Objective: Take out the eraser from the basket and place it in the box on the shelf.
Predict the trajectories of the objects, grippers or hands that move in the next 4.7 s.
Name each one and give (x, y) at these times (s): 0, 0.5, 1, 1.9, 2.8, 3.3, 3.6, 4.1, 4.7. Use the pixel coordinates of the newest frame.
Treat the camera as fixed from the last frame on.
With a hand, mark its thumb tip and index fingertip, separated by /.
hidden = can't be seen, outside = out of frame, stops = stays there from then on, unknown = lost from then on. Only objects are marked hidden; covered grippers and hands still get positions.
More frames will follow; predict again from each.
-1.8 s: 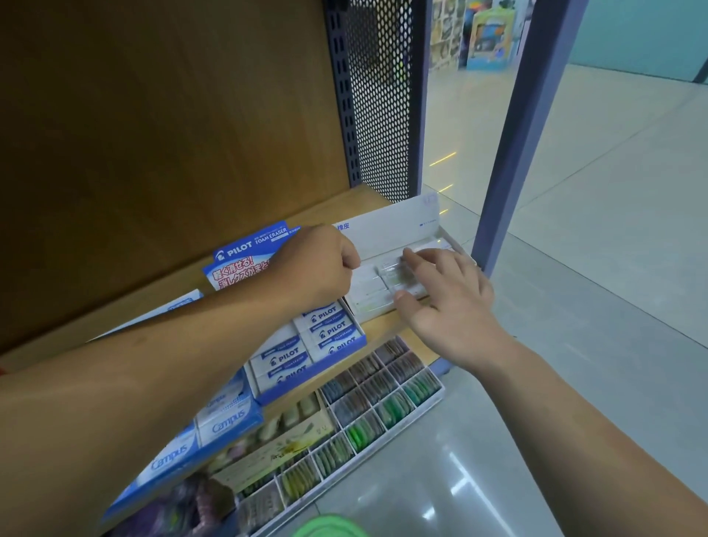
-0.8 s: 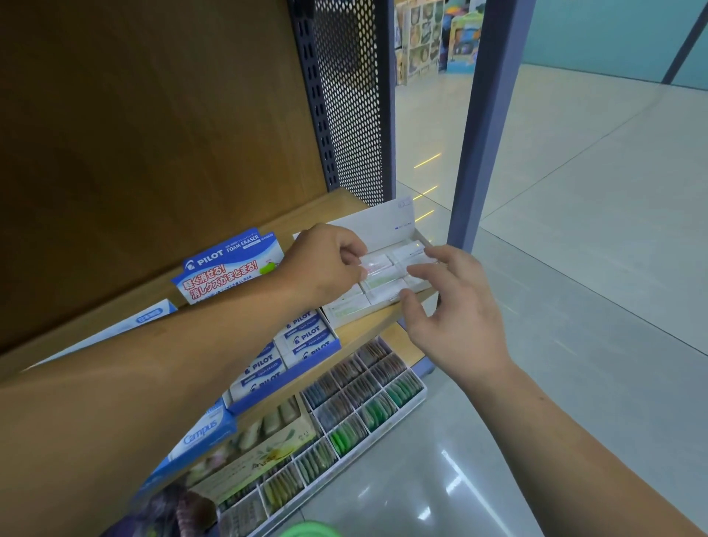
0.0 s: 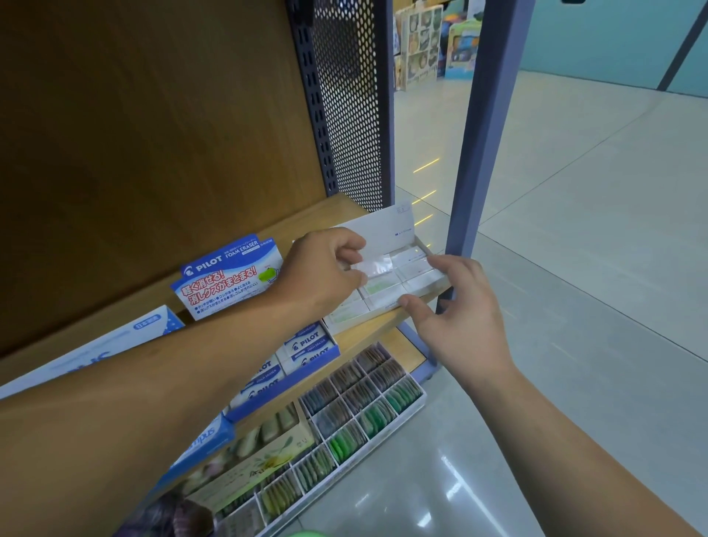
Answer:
white eraser display box: (378, 269) (376, 269) (360, 267) (383, 262) stops
left hand: (365, 274)/(363, 247) (353, 272)/(364, 259) (332, 316)/(337, 322) outside outside outside outside outside outside
right hand: (405, 296)/(425, 260) (406, 292)/(427, 243) (385, 308)/(410, 269) outside outside outside outside outside outside

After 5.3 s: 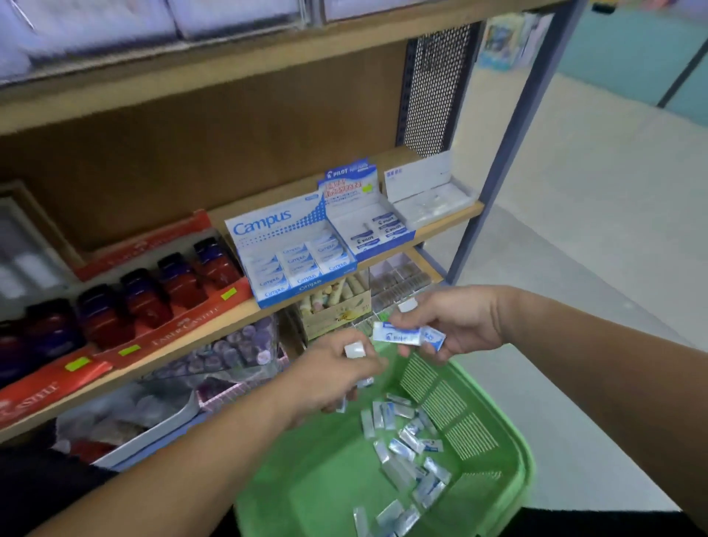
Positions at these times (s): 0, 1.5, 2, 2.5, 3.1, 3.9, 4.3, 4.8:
Pilot eraser: (396, 333) (389, 209) (388, 214) hidden hidden hidden hidden hidden
blue and white Campus eraser: hidden hidden hidden (382, 191) (383, 197) (302, 224) (321, 224) (321, 222)
white wrapped eraser: (408, 304) (408, 185) (408, 199) (411, 188) (414, 184) (364, 208) (350, 220) (352, 201)
left hand: (388, 361)/(376, 358) (353, 235)/(346, 218) (366, 230)/(355, 221) (380, 157)/(383, 187) (382, 187)/(378, 197) (290, 220)/(294, 227) (307, 219)/(309, 229) (311, 198)/(309, 217)
right hand: (389, 323)/(390, 337) (387, 195)/(395, 199) (388, 218)/(394, 209) (382, 202)/(384, 200) (391, 195)/(389, 199) (348, 230)/(349, 221) (332, 238)/(341, 229) (330, 218)/(337, 218)

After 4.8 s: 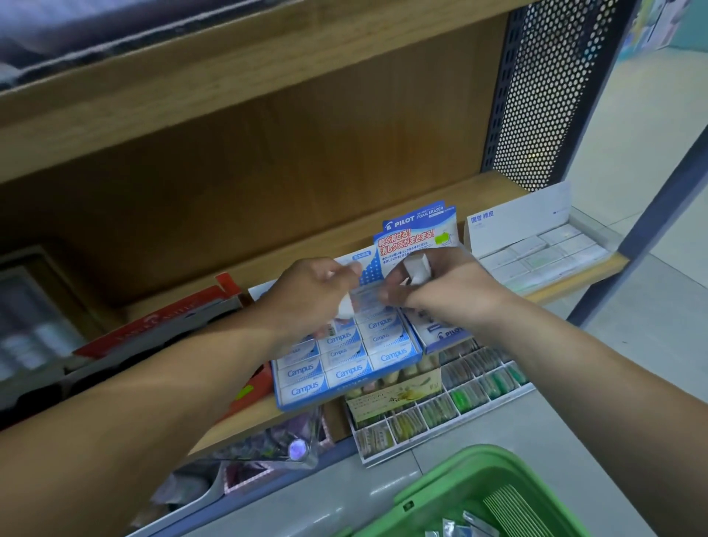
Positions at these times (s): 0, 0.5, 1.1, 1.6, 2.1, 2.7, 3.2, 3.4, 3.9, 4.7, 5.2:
white wrapped eraser: (345, 307) (353, 290) (489, 259) (545, 242) (565, 226) (561, 223) hidden hidden hidden hidden hidden
blue and white Campus eraser: hidden hidden hidden hidden hidden hidden (533, 250) (538, 240) (516, 248) (342, 303) (339, 307)
white wrapped eraser: (417, 268) (401, 270) (584, 237) (651, 268) (630, 266) (623, 269) (616, 240) (599, 237) (574, 233) (422, 290) (405, 296)
left hand: (359, 263)/(356, 286) (340, 253)/(359, 288) (480, 266)/(470, 258) (540, 241)/(522, 231) (541, 225)/(532, 238) (526, 228)/(526, 240) (556, 225)/(563, 219) (534, 216)/(535, 195) (509, 224)/(514, 227) (331, 299)/(332, 302) (329, 302)/(317, 315)
right hand: (385, 293)/(394, 291) (359, 297)/(367, 291) (540, 246)/(555, 254) (618, 269)/(622, 269) (598, 247)/(613, 245) (599, 251)/(602, 238) (577, 234)/(586, 240) (561, 229)/(553, 240) (530, 240)/(533, 246) (392, 330)/(401, 304) (378, 341)/(381, 291)

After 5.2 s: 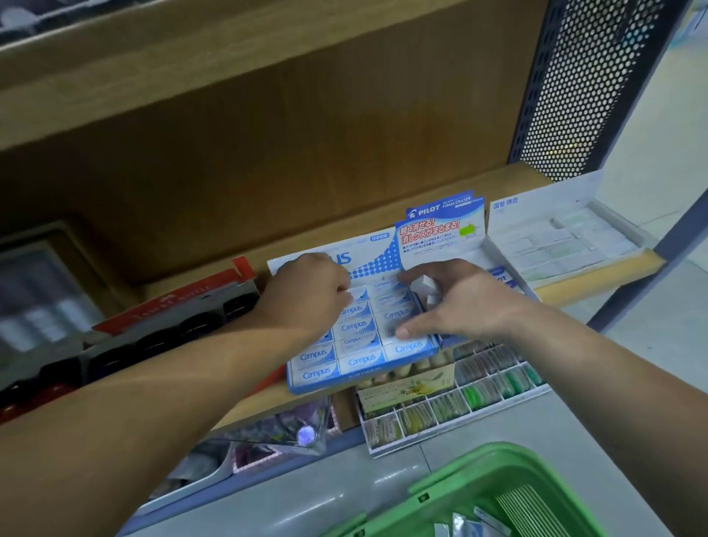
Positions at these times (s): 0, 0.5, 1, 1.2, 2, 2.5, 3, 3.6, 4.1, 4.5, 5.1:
blue and white Campus eraser: hidden (370, 289) (383, 278) (326, 265) (318, 301) hidden hidden hidden hidden hidden hidden
blue and white Campus eraser: hidden hidden hidden (442, 300) (440, 300) (440, 300) (453, 306) (413, 343) (408, 347) stops
white wrapped eraser: (425, 288) (420, 271) (450, 251) (425, 258) (418, 267) (442, 265) (475, 269) (453, 294) (435, 317) (476, 277) (553, 223)
left hand: (346, 290)/(332, 303) (376, 266)/(392, 220) (378, 276)/(378, 256) (325, 266)/(341, 251) (304, 300)/(302, 307) (317, 307)/(335, 312) (454, 312)/(435, 300) (404, 340)/(397, 340) (424, 324)/(419, 301) (474, 283)/(465, 275) (550, 212)/(541, 210)
right hand: (395, 333)/(399, 282) (377, 289)/(378, 296) (408, 267)/(417, 275) (408, 288)/(400, 274) (399, 293)/(395, 281) (429, 297)/(411, 280) (457, 290)/(434, 287) (452, 312)/(445, 305) (452, 309)/(441, 292) (511, 242)/(517, 258) (581, 281)/(586, 266)

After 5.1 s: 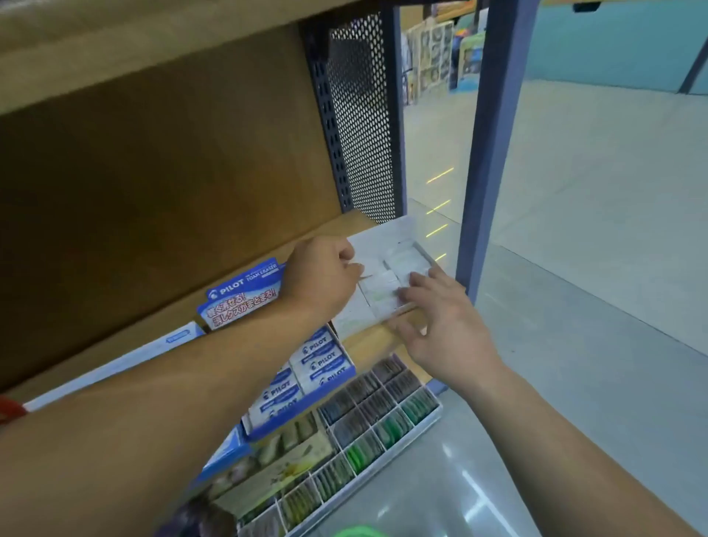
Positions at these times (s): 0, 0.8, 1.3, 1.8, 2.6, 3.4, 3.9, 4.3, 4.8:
white eraser display box: (382, 275) (365, 276) stops
white wrapped eraser: hidden hidden hidden hidden hidden hidden outside outside (156, 482)
white wrapped eraser: hidden hidden hidden hidden hidden hidden outside outside (93, 494)
left hand: (359, 263)/(352, 262) (338, 286)/(335, 299) (309, 488)/(323, 470) outside outside outside outside outside (145, 486)/(189, 487)
right hand: (396, 325)/(402, 307) (402, 301)/(407, 288) (360, 481)/(366, 424) outside outside outside outside outside (135, 473)/(138, 479)

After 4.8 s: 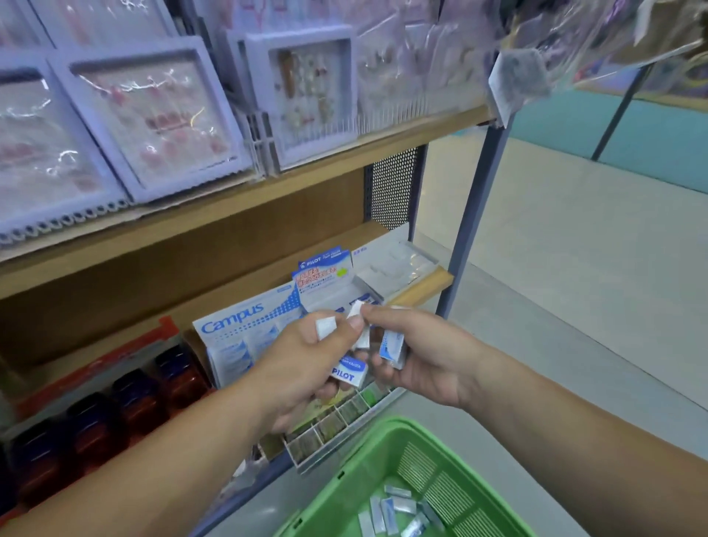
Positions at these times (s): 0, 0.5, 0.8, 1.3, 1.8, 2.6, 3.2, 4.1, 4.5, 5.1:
Pilot eraser: (348, 371) (355, 293) (359, 287) (359, 286) (373, 292) (374, 315) stops
white wrapped eraser: (358, 321) (371, 266) (370, 269) (368, 270) hidden hidden hidden hidden hidden hidden
white wrapped eraser: (326, 328) (346, 262) (352, 262) (361, 261) (370, 260) (364, 301) (369, 290) (404, 271) (424, 266) hidden
handful of small erasers: (393, 345) (421, 280) (428, 265) (414, 280) (414, 270) (405, 285) (402, 278) (453, 266) (451, 269) (446, 275)
left hand: (361, 318)/(363, 330) (371, 263)/(350, 275) (363, 263)/(362, 266) (369, 265)/(355, 259) (383, 261)/(385, 269) (371, 306)/(360, 310) (380, 297)/(380, 306) (402, 264)/(396, 258) (421, 263)/(416, 265) (429, 270)/(431, 263)
right hand: (356, 313)/(347, 322) (406, 261)/(413, 264) (413, 256)/(418, 258) (398, 271)/(406, 275) (391, 269)/(391, 269) (392, 302)/(394, 300) (383, 295)/(382, 288) (433, 270)/(439, 269) (433, 271)/(438, 257) (434, 293)/(430, 273)

